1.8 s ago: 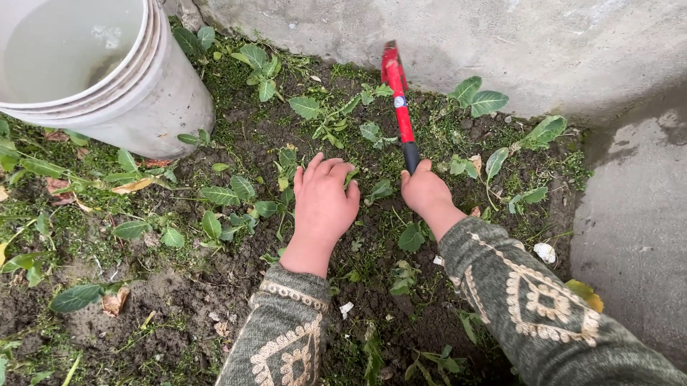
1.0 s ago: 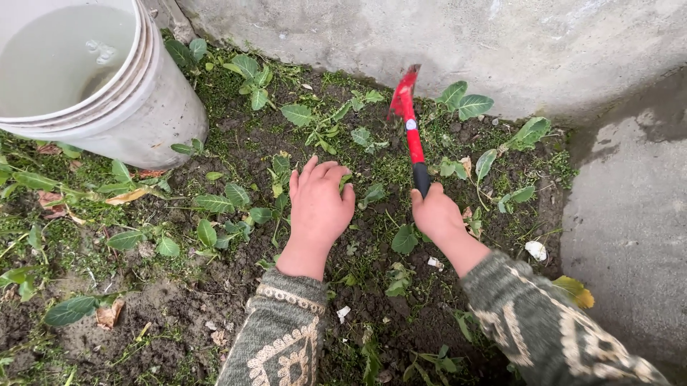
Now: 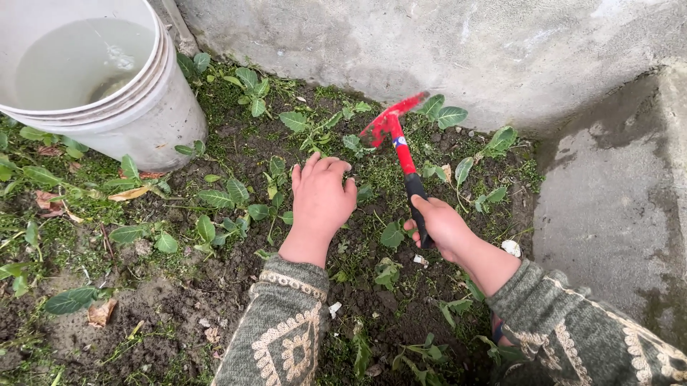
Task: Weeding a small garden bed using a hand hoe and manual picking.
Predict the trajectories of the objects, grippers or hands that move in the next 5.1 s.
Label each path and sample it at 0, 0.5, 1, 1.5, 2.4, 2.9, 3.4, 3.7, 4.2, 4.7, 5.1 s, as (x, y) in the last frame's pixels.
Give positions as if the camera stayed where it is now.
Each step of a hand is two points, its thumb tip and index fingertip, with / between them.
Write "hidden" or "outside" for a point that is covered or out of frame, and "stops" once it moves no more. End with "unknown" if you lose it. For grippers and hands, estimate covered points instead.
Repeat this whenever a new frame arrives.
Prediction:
red hand hoe with black grip: (406, 161) (402, 184) (400, 200) (395, 189) (390, 159) (400, 164) (382, 175) (398, 173) (403, 177) (438, 142) (440, 142)
left hand: (349, 183)/(348, 171) (345, 184)/(343, 173) (351, 186)/(349, 175) (345, 186)/(344, 176) (362, 203)/(358, 190) (373, 230)/(369, 214) (366, 238)/(367, 229) (347, 205)/(349, 211) (373, 209)/(367, 179) (368, 206)/(371, 189) (345, 193)/(357, 176)
right hand: (414, 197)/(409, 212) (430, 211)/(425, 202) (420, 233)/(419, 215) (410, 218)/(401, 196) (389, 139)/(413, 136) (385, 148)/(407, 149) (379, 168)/(381, 162) (414, 155)/(406, 149) (418, 181)/(409, 174) (469, 148)/(461, 131) (472, 141)/(466, 128)

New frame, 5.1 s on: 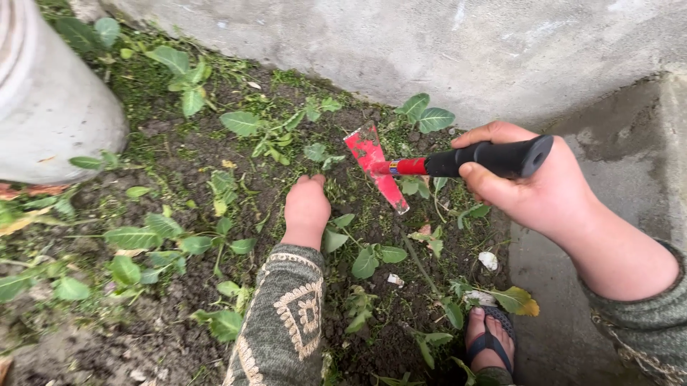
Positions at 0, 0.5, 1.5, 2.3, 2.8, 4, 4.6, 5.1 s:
red hand hoe with black grip: (425, 166) (357, 163) outside (220, 311) hidden (339, 170) (322, 107) (284, 85)
clump of small green weeds: hidden (233, 177) outside hidden hidden hidden hidden hidden
left hand: (308, 201)/(321, 179) (212, 197)/(217, 167) outside outside outside (218, 289)/(196, 239) (194, 297)/(179, 250) (208, 284)/(196, 243)
right hand: (465, 169)/(457, 151) (413, 152)/(396, 124) outside/(90, 353) (283, 282)/(266, 232) unknown

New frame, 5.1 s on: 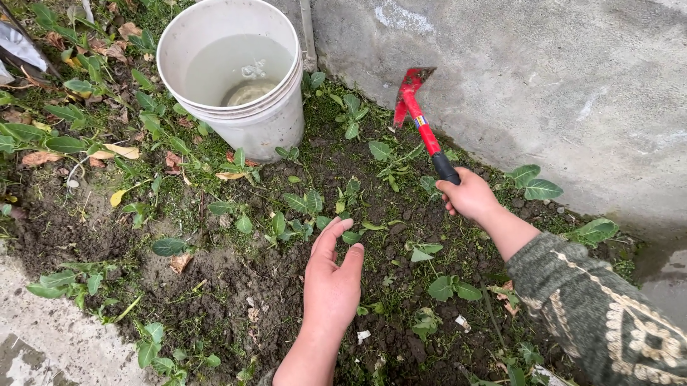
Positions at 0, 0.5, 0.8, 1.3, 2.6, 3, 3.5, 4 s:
red hand hoe with black grip: (428, 138) (391, 109) (395, 133) (408, 169) (418, 177) (397, 146) (423, 187) (452, 181)
left hand: (356, 246)/(354, 220) (336, 245)/(333, 219) (330, 242)/(328, 219) (345, 250)/(347, 227) (354, 259)/(359, 238) (349, 256)/(351, 235) (348, 254)/(351, 233) (342, 256)/(345, 234)
right hand: (439, 187)/(444, 176) (409, 157)/(417, 143) (413, 172)/(420, 160) (429, 211)/(438, 194) (419, 229)/(432, 216) (405, 194)/(415, 180) (431, 238)/(443, 223) (452, 243)/(468, 228)

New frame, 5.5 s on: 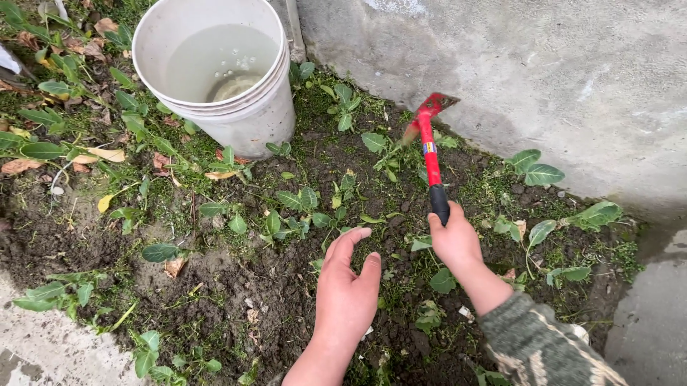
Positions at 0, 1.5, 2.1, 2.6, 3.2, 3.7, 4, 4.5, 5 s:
red hand hoe with black grip: (432, 165) (408, 121) (404, 122) (404, 124) (418, 155) (451, 163) (435, 175) (427, 173) (419, 186)
left hand: (374, 255)/(370, 230) (372, 259)/(370, 235) (358, 255)/(356, 232) (354, 255)/(353, 231) (354, 258)/(351, 233) (363, 257)/(360, 235) (373, 260)/(370, 235) (370, 263)/(367, 240) (372, 267)/(368, 243)
right hand: (431, 215)/(443, 205) (421, 173)/(431, 156) (419, 171)/(430, 151) (421, 167)/(432, 147) (439, 197)/(448, 178) (493, 202)/(488, 179) (467, 216)/(473, 204) (430, 228)/(442, 215) (427, 242)/(437, 230)

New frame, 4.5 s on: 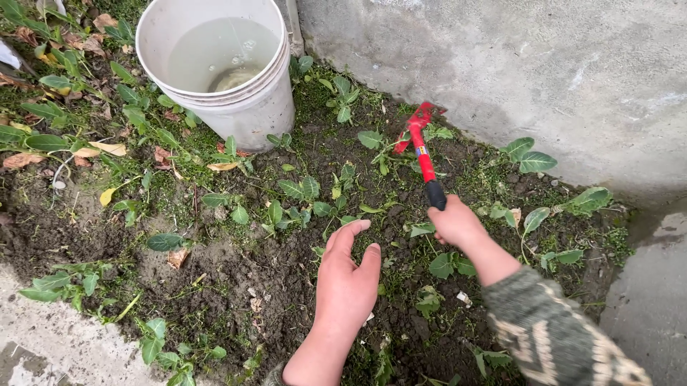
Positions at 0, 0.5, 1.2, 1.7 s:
red hand hoe with black grip: (425, 163) (418, 176) (444, 185) (424, 188)
left hand: (373, 245)/(370, 224) (375, 248)/(370, 227) (393, 254)/(388, 227) (403, 243)/(396, 219)
right hand: (429, 215)/(440, 203) (426, 230)/(436, 218) (467, 254)/(475, 235) (430, 237)/(439, 230)

